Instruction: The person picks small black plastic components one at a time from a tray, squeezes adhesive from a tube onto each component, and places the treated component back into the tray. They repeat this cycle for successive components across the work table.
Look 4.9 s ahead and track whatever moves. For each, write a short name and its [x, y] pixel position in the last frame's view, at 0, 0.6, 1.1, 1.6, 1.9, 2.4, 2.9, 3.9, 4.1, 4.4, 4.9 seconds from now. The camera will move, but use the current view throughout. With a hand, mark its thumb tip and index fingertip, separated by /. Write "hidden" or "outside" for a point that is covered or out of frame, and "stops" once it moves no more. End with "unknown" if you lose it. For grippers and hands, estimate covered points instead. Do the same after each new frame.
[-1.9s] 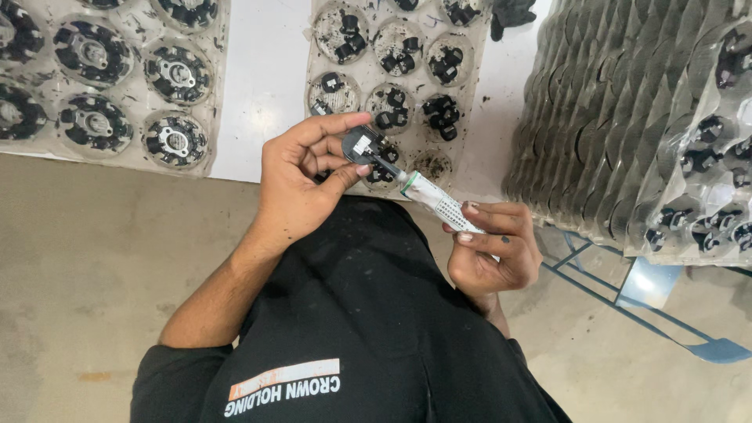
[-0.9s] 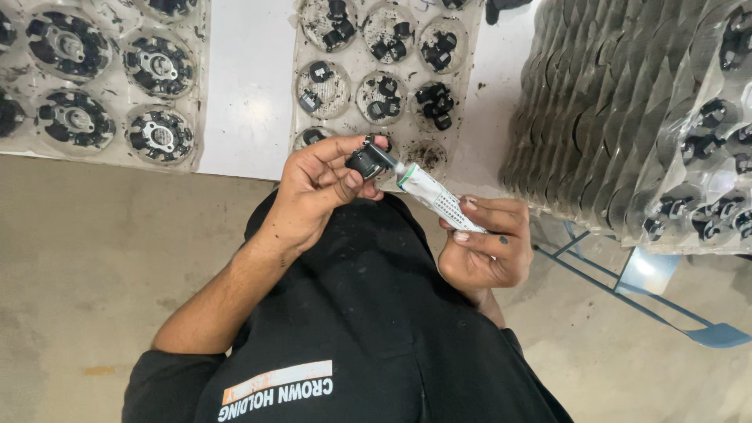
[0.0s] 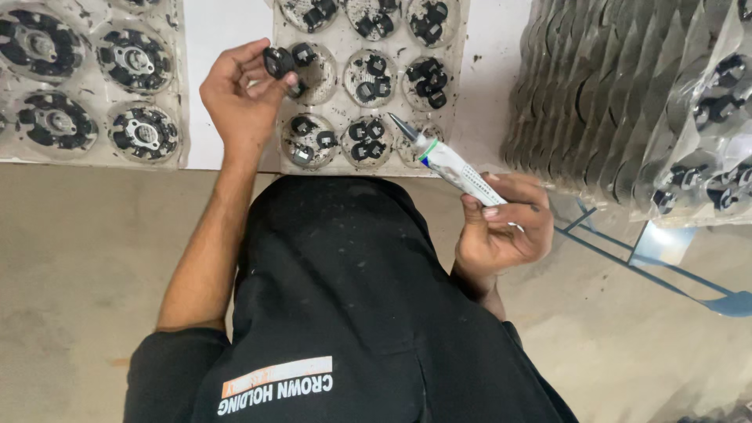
white adhesive tube: [456, 168] [476, 180] [510, 164] [513, 147] [513, 176] [506, 173] [506, 174] [509, 174] [505, 175] [500, 177] [522, 164]
small black plastic component: [278, 61] [321, 84] [326, 83] [333, 82] stops
small black plastic component: [365, 90] [365, 90] [363, 86] [384, 76] [452, 122] [451, 124] [442, 125] [447, 144] [444, 145] [438, 148] [344, 96]
left hand: [294, 72]/[265, 35] [320, 92]/[325, 70] [369, 103]/[356, 88] [378, 88]/[367, 72] [447, 139]/[444, 95] [432, 138]/[438, 96] [431, 145]/[432, 97] [436, 157]/[439, 124] [431, 156]/[437, 127] [423, 156]/[433, 132] [351, 104]/[335, 84]
right hand: [463, 190]/[491, 213] [483, 197]/[510, 215] [523, 181]/[550, 192] [523, 164]/[549, 162] [520, 185]/[559, 203] [514, 181]/[543, 206] [517, 176]/[542, 205] [518, 176]/[541, 210] [516, 177]/[541, 208] [517, 181]/[541, 213] [531, 178]/[555, 208]

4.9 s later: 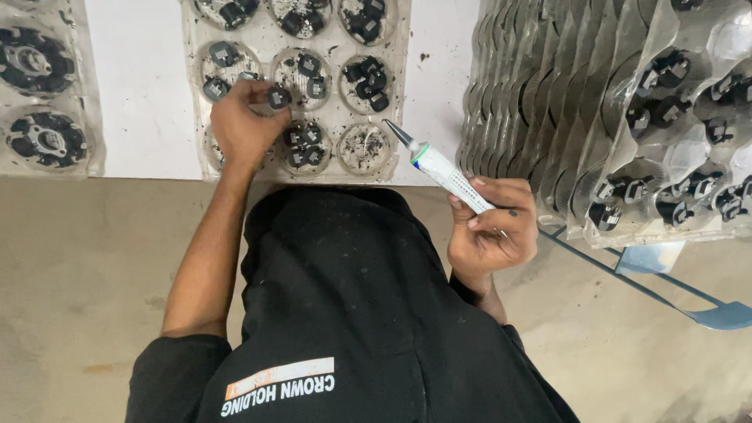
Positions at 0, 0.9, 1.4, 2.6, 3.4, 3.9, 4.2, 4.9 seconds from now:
white adhesive tube: [444, 173] [435, 165] [454, 151] [412, 186] [410, 184] [412, 183] [410, 184] [430, 178]
small black plastic component: [277, 98] hidden hidden [282, 81] stops
small black plastic component: [316, 87] [317, 86] [312, 70] [333, 137] [334, 142] [342, 152] [339, 153] [302, 89]
left hand: [288, 106]/[269, 84] [315, 103]/[313, 72] [313, 96]/[305, 62] [336, 153]/[332, 110] [342, 158]/[336, 113] [335, 162]/[349, 130] [329, 158]/[349, 136] [295, 100]/[302, 76]
right hand: [454, 188]/[479, 222] [441, 180]/[469, 208] [466, 170]/[490, 184] [436, 188]/[452, 229] [430, 188]/[446, 232] [443, 196]/[453, 233] [439, 196]/[452, 233] [442, 186]/[468, 223]

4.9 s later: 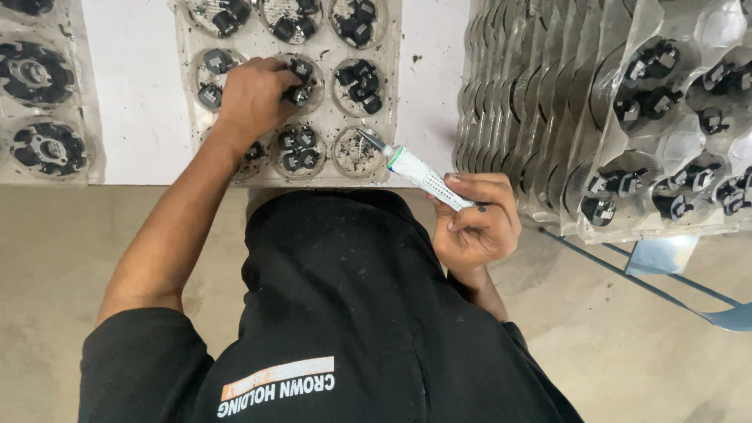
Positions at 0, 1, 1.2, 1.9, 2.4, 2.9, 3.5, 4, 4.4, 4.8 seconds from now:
white adhesive tube: [421, 175] [436, 178] [445, 182] [296, 206] [276, 211] [273, 209] [260, 203] [264, 196] [270, 195] [299, 189]
small black plastic component: [284, 28] [285, 26] [287, 57] [147, 151] [136, 156] [147, 151] [173, 143] [178, 163] [177, 158] [207, 119]
left hand: [291, 105]/[298, 81] [311, 60]/[295, 24] [301, 70]/[278, 37] [214, 161]/[192, 110] [199, 170]/[184, 117] [204, 172]/[189, 116] [211, 163]/[209, 119] [191, 171]/[227, 145] [177, 163]/[225, 142] [221, 135]/[223, 103]
right hand: [434, 184]/[460, 220] [446, 195]/[472, 226] [453, 199]/[477, 221] [316, 216]/[342, 258] [308, 226]/[316, 273] [305, 226]/[312, 276] [294, 222]/[301, 268] [294, 214]/[301, 259] [301, 214]/[307, 260] [316, 204]/[329, 253]

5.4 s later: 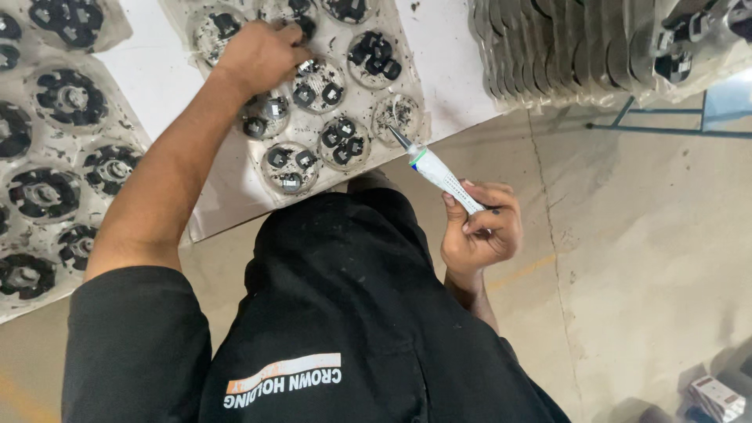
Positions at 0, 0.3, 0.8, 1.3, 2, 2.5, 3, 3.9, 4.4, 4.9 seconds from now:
white adhesive tube: [439, 175] [453, 174] [465, 178] [504, 153] [520, 101] [533, 132] [537, 136] [528, 132] [545, 125] [536, 129]
small black plastic component: [390, 69] [390, 69] [390, 69] [389, 70] [359, 98] [450, 127] [449, 122] [442, 115] [458, 122] [464, 125]
left hand: [297, 66]/[313, 54] [302, 66]/[311, 62] [296, 70]/[318, 58] [387, 64]/[391, 39] [363, 102]/[347, 89] [461, 139]/[430, 140] [455, 130]/[441, 98] [450, 131]/[437, 90] [465, 135]/[447, 97] [463, 140]/[455, 104]
right hand: [449, 192]/[473, 225] [461, 191]/[481, 226] [470, 196]/[488, 230] [513, 171]/[534, 202] [539, 112]/[558, 118] [547, 133]/[593, 158] [551, 136]/[598, 157] [559, 128]/[590, 155] [564, 124]/[598, 153] [565, 125]/[596, 155]

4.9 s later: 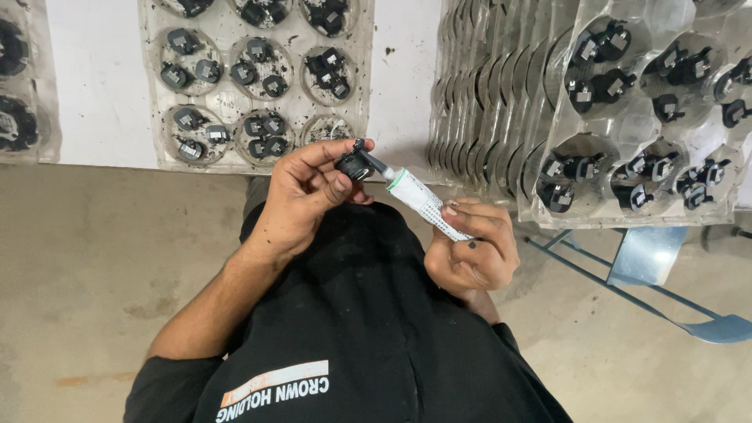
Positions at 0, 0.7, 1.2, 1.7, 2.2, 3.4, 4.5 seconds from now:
white adhesive tube: [422, 200] [434, 189] [435, 186] [440, 184] [456, 195] [353, 203] [235, 191]
small black plastic component: [355, 165] [247, 47] [281, 64] stops
small black plastic component: [340, 88] [340, 88] [340, 88] [343, 86] [363, 97] [231, 137] [57, 140]
left hand: [347, 178]/[360, 143] [250, 52]/[230, 27] [289, 73]/[275, 53] [332, 94]/[345, 88] [348, 110]/[346, 84] [277, 165]/[275, 118] [163, 160]/[179, 121]
right hand: [449, 209]/[461, 248] [441, 196]/[472, 233] [440, 199]/[467, 234] [448, 199]/[472, 235] [464, 213]/[487, 242] [383, 212]/[399, 253] [263, 199]/[277, 251]

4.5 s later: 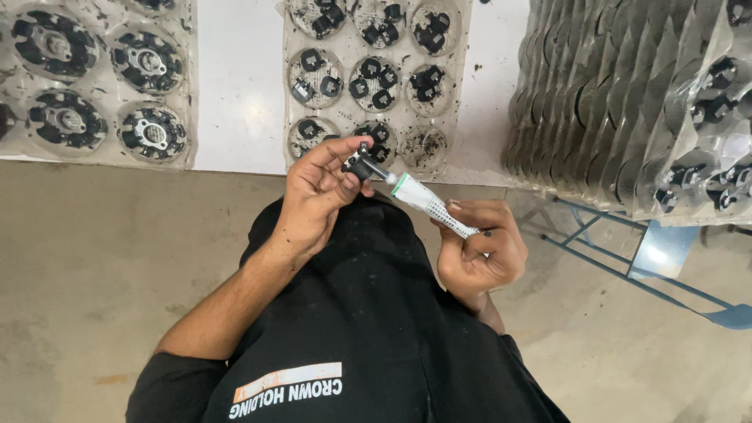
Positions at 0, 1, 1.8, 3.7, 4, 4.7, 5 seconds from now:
white adhesive tube: [425, 201] [407, 199] [450, 200] [513, 212] [511, 203] [411, 204] [404, 199]
small black plastic component: [357, 166] [329, 160] [309, 59] [324, 66] stops
small black plastic component: hidden hidden hidden hidden outside [343, 123] [342, 129]
left hand: [361, 175]/[365, 140] [322, 173]/[331, 144] [319, 69]/[297, 53] unknown
right hand: [446, 207]/[474, 250] [424, 205]/[450, 247] [456, 214]/[478, 255] [517, 232]/[525, 267] [518, 220]/[527, 242] [420, 210]/[444, 257] [427, 209]/[442, 253]

